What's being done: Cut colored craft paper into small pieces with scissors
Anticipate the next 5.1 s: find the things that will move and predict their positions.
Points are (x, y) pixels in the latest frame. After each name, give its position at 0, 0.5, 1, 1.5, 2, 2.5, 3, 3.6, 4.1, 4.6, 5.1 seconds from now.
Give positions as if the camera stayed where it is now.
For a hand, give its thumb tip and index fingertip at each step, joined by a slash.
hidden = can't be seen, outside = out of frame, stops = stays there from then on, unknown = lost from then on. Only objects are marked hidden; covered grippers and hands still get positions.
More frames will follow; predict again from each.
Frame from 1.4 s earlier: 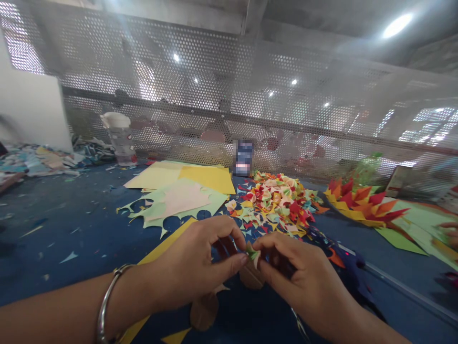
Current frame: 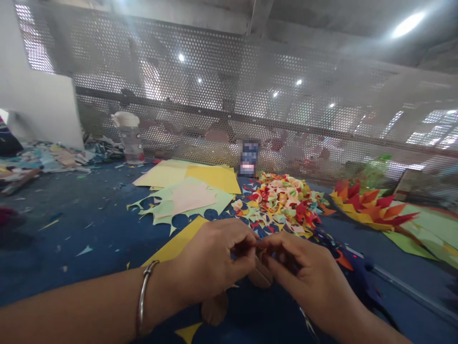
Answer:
small peach and green paper flower: (258, 252) (257, 255) (258, 255) (256, 256) (258, 258) (258, 257) (257, 259) (257, 256) (255, 249) (253, 242) (252, 236)
left hand: (250, 250)/(258, 251) (246, 256)/(256, 251) (249, 256)/(254, 258) (244, 256)/(251, 259) (248, 259)/(252, 262) (246, 264)/(251, 265) (244, 265)/(246, 266) (241, 265)/(246, 269) (235, 267)/(240, 272) (235, 265)/(245, 269) (240, 239)/(243, 243)
right hand: (267, 255)/(257, 255) (264, 257)/(256, 257) (266, 261)/(256, 257) (264, 257)/(255, 255) (265, 260)/(260, 263) (266, 259)/(263, 274) (266, 261)/(270, 279) (270, 266)/(271, 282) (263, 268)/(259, 281) (267, 268)/(265, 283) (347, 269)/(350, 267)

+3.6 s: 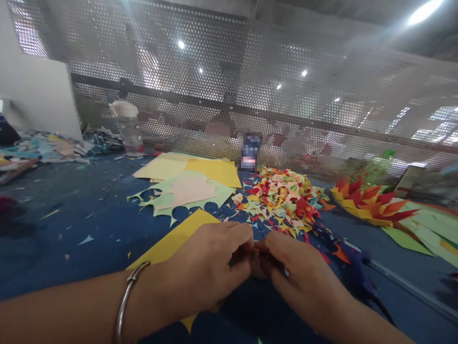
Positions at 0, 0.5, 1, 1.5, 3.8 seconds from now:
small peach and green paper flower: (256, 248) (255, 242) (253, 235) (252, 229) (259, 241)
left hand: (240, 257)/(245, 261) (235, 259)/(239, 263) (234, 257)/(244, 261) (240, 231)/(243, 236) (244, 247)/(254, 248)
right hand: (269, 258)/(270, 273) (262, 259)/(258, 272) (267, 260)/(264, 274) (345, 262)/(347, 260) unknown

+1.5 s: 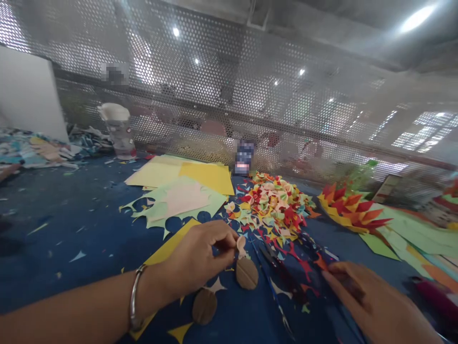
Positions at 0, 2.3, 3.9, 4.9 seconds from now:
small peach and green paper flower: (241, 247) (247, 259) (247, 262) (243, 251)
left hand: (230, 250)/(233, 255) (233, 264)/(243, 266) (232, 268)/(242, 270) (234, 254)/(240, 256)

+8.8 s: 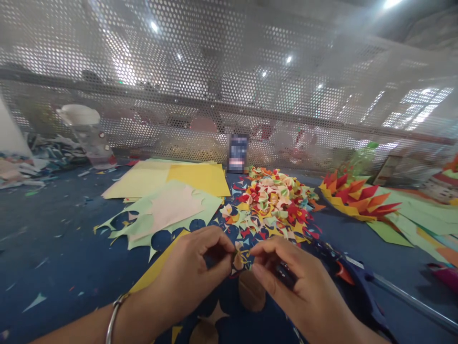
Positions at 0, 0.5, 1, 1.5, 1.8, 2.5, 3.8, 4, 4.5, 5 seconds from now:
small peach and green paper flower: (238, 256) (241, 254) (238, 251) (241, 254) (243, 251) (292, 180) hidden hidden hidden hidden
brown cardboard disc: (252, 290) (252, 290) (252, 290) (252, 290) (252, 290) (252, 290) (251, 290) (254, 295) (256, 299) (254, 296)
yellow paper strip: (156, 282) (156, 282) (156, 282) (156, 282) (156, 282) (156, 282) (132, 328) (134, 331) (158, 338) (158, 338)
left hand: (228, 256)/(234, 259) (227, 255)/(235, 262) (227, 249)/(233, 252) (225, 255)/(235, 260) (231, 262)/(237, 270) (222, 240)/(215, 259) (191, 273)/(179, 237) (193, 298)/(189, 250) (212, 254)/(212, 248) outside
right hand: (258, 266)/(252, 260) (255, 266)/(253, 274) (259, 253)/(257, 269) (247, 264)/(246, 274) (255, 265)/(251, 272) (292, 181)/(293, 186) (245, 306)/(244, 296) (249, 318)/(252, 298) (251, 309)/(253, 304) (251, 326)/(248, 306)

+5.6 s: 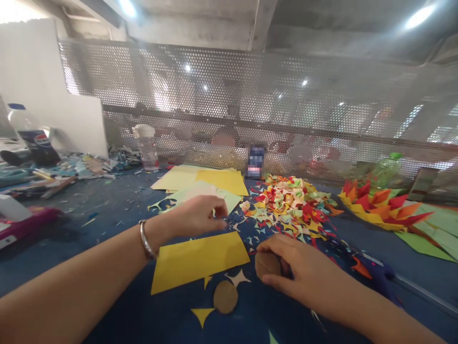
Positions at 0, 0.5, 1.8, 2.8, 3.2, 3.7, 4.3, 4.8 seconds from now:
brown cardboard disc: (268, 266) (268, 266) (267, 266) (267, 267) (268, 267) (268, 266) (270, 243) (269, 240)
pale pink paper sheet with cutouts: (203, 194) (204, 199) (203, 199) (205, 239) stops
light green paper sheet with cutouts: (198, 199) (198, 199) (198, 199) (198, 199) (201, 199) (198, 192) (245, 203) (269, 194)
left hand: (224, 224)/(224, 218) (209, 206)/(197, 191) (205, 203)/(189, 191) (202, 210)/(197, 207) (197, 197)/(179, 186) (191, 188)/(183, 187) (238, 181)/(250, 193) (275, 234)/(276, 226)
right hand: (266, 278)/(259, 258) (267, 279)/(259, 259) (265, 280)/(256, 258) (265, 279)/(257, 259) (265, 280)/(256, 260) (266, 276)/(257, 260) (272, 243)/(272, 245) (269, 242)/(272, 243)

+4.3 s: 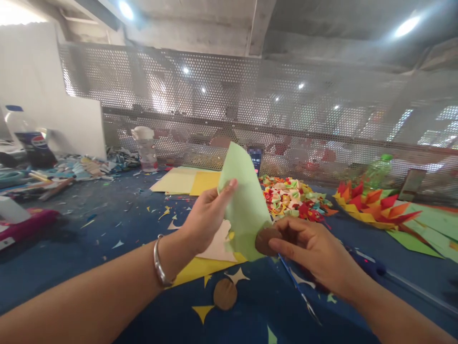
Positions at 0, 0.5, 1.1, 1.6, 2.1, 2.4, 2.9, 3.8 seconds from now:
brown cardboard disc: (268, 241) (267, 238) (265, 236) (263, 223) (262, 227) (273, 227) (267, 225) (267, 229)
light green paper sheet with cutouts: (243, 203) (266, 194) (267, 200) (254, 198) (269, 204) (276, 204) (265, 208) (254, 207)
left hand: (237, 182)/(248, 193) (271, 231)/(273, 224) (264, 217)/(266, 225) (269, 223)/(265, 223) unknown
right hand: (269, 240)/(269, 243) (267, 240)/(269, 240) (266, 240)/(263, 234) (271, 228)/(276, 236) (274, 223)/(273, 229) (283, 226)/(277, 226) (280, 224)/(279, 228) (270, 242)/(269, 217)

